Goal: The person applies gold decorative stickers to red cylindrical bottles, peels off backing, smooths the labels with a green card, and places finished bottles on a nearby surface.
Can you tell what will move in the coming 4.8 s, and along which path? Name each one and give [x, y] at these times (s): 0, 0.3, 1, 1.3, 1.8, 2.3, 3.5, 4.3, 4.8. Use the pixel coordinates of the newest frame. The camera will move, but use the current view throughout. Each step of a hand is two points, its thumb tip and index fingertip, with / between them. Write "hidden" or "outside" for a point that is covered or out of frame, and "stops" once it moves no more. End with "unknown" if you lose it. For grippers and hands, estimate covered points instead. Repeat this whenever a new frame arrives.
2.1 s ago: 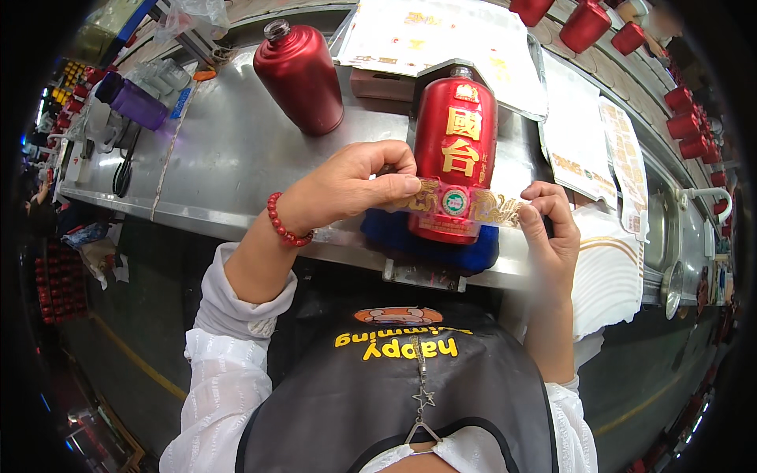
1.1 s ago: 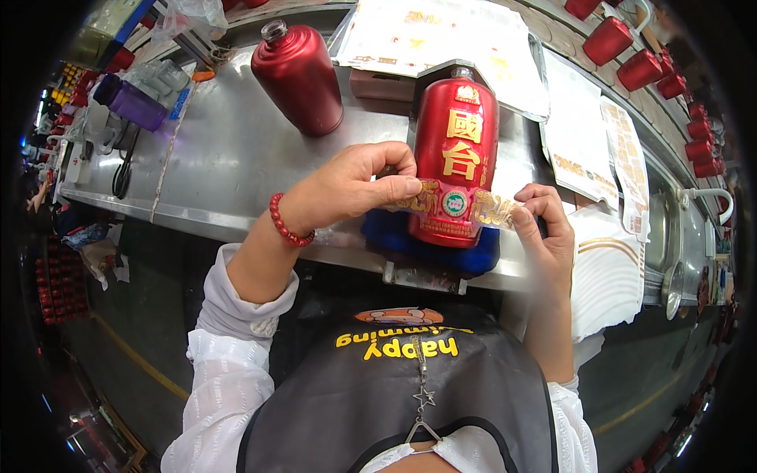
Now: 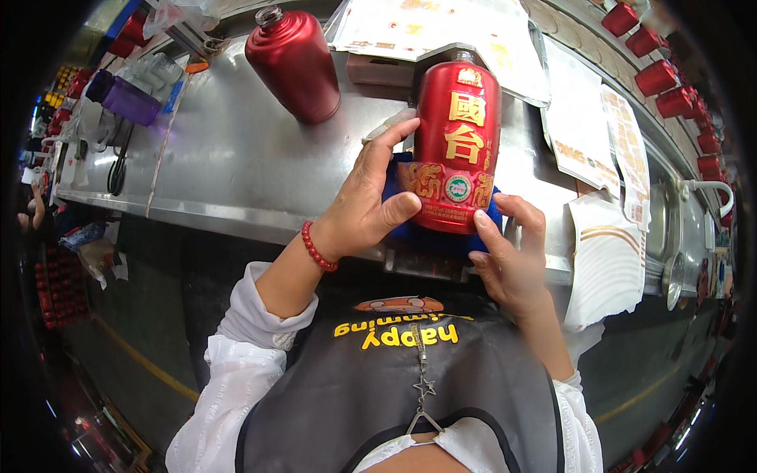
left hand: [425, 207]/[410, 120] [434, 204]/[412, 119] [431, 238]/[413, 130] [443, 241]/[429, 128] [436, 233]/[413, 133] [436, 231]/[431, 176] [444, 232]/[407, 138] [452, 236]/[421, 149] [450, 235]/[420, 148]
right hand: [472, 250]/[468, 217] [474, 250]/[467, 217] [473, 249]/[477, 212] [473, 239]/[483, 196] [479, 234]/[480, 195] [479, 232]/[485, 192] [476, 231]/[497, 181] [514, 181]/[500, 168] [504, 190]/[499, 183]

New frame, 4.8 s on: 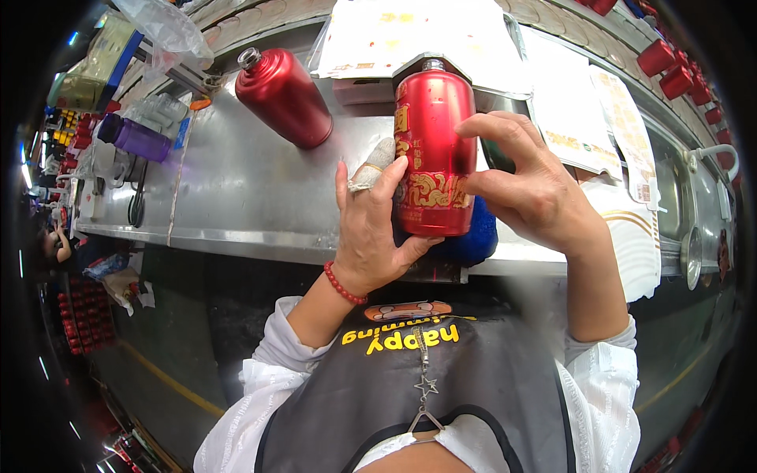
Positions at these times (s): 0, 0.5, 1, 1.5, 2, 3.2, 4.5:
gold decorative sticker strip: [433, 190] [441, 190] [449, 191] [419, 187] [420, 188] [438, 186] [444, 189]
dark green smoothing card: [498, 154] [513, 183] [490, 204] [469, 206] [450, 204] [489, 204] [504, 205]
left hand: [444, 238]/[402, 159] [449, 234]/[404, 150] [436, 226]/[439, 180] [435, 231]/[388, 153] [438, 228]/[388, 147] [445, 230]/[392, 141] [414, 187]/[403, 165]
right hand: [488, 188]/[478, 182] [514, 167]/[514, 135] [495, 185]/[498, 171] [469, 188]/[468, 169] [458, 213]/[451, 196] [495, 179]/[494, 178] [507, 186]/[509, 175]

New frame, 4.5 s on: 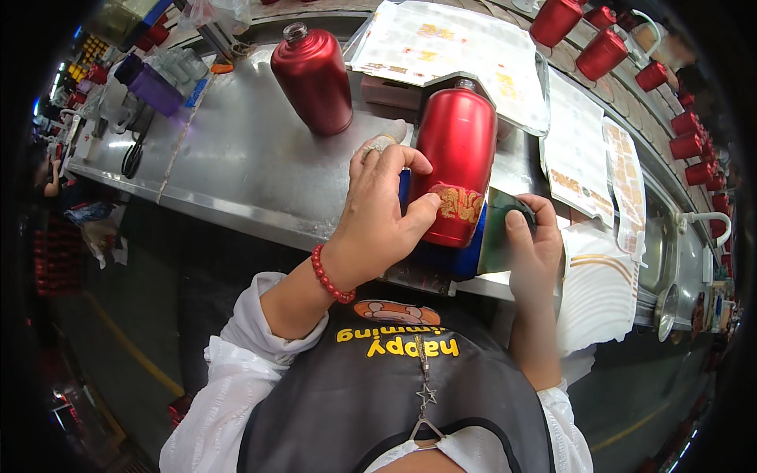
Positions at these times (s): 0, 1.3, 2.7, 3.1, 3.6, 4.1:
dark green smoothing card: [503, 229] [445, 207] [503, 226] [489, 229] stops
left hand: [427, 195]/[421, 171] [412, 243]/[400, 196] [439, 239]/[445, 169] [437, 254]/[443, 178] [430, 263]/[463, 253] [461, 147]/[479, 123]
right hand: [511, 212]/[513, 202] [451, 178]/[459, 172] [510, 205]/[505, 194] [497, 207]/[492, 197] [494, 206]/[490, 200] [498, 216]/[494, 204]

